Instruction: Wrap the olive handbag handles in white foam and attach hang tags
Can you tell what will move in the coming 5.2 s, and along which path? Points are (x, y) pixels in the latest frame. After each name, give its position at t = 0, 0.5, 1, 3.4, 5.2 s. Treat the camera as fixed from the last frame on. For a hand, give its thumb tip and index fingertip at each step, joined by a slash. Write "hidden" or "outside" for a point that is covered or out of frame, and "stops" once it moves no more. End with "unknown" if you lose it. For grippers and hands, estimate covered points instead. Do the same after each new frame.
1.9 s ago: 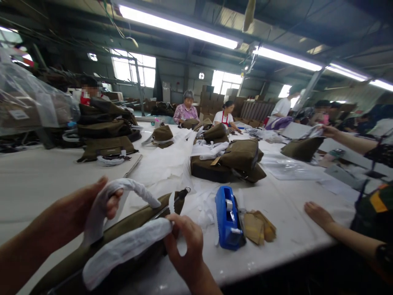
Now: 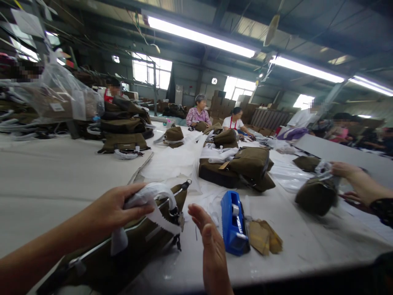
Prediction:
olive handbag with foam-wrapped handles: (120, 250) (132, 241) (134, 237) (129, 245) (144, 219)
white serrated handle tie: (161, 219) (152, 213) (152, 199) (158, 226) (144, 214)
left hand: (156, 206)/(152, 206) (150, 210)/(147, 190) (140, 191)/(145, 189) (119, 168)/(137, 171) (180, 290)/outside
right hand: (202, 229)/(190, 211) (155, 216)/(147, 236) (149, 210)/(140, 226) (177, 215)/(172, 205) (217, 235)/(208, 228)

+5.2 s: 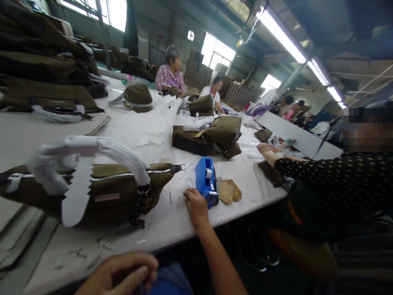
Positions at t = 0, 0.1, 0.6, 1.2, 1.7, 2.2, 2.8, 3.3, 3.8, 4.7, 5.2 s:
thin clear plastic tag fastener: hidden hidden (179, 197) (160, 226) (151, 223) (167, 198) (161, 198) (154, 199) (146, 194) (155, 205) (157, 204)
left hand: (150, 257)/(153, 259) (148, 243)/(152, 241) (144, 228)/(149, 221) (167, 228)/(172, 214) (147, 233)/(151, 227) (131, 212)/(132, 199) (135, 208)/(133, 197) (134, 207)/(134, 196) (130, 200)/(134, 194) (142, 207)/(146, 201) (145, 211)/(151, 204)
right hand: (190, 198)/(182, 193) (191, 198)/(182, 191) (184, 199)/(177, 198) (169, 222)/(164, 231) (164, 228)/(153, 221) (174, 200)/(166, 197) (167, 201)/(160, 198) (161, 201)/(154, 199) (159, 196)/(151, 193) (162, 206)/(161, 205) (163, 203)/(160, 206)

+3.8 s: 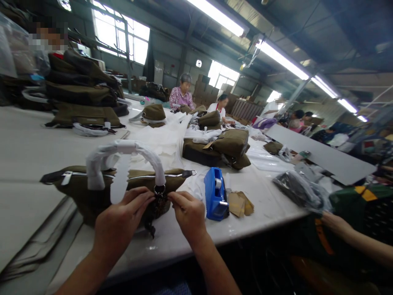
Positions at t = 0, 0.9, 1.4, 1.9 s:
thin clear plastic tag fastener: (162, 196) (171, 204) (173, 203) (169, 203)
left hand: (149, 199)/(152, 196) (161, 204)/(164, 201) (164, 208)/(168, 203) (165, 210)/(166, 201)
right hand: (173, 199)/(166, 196) (178, 205)/(176, 205) (177, 204)/(175, 206) (173, 205)/(168, 203)

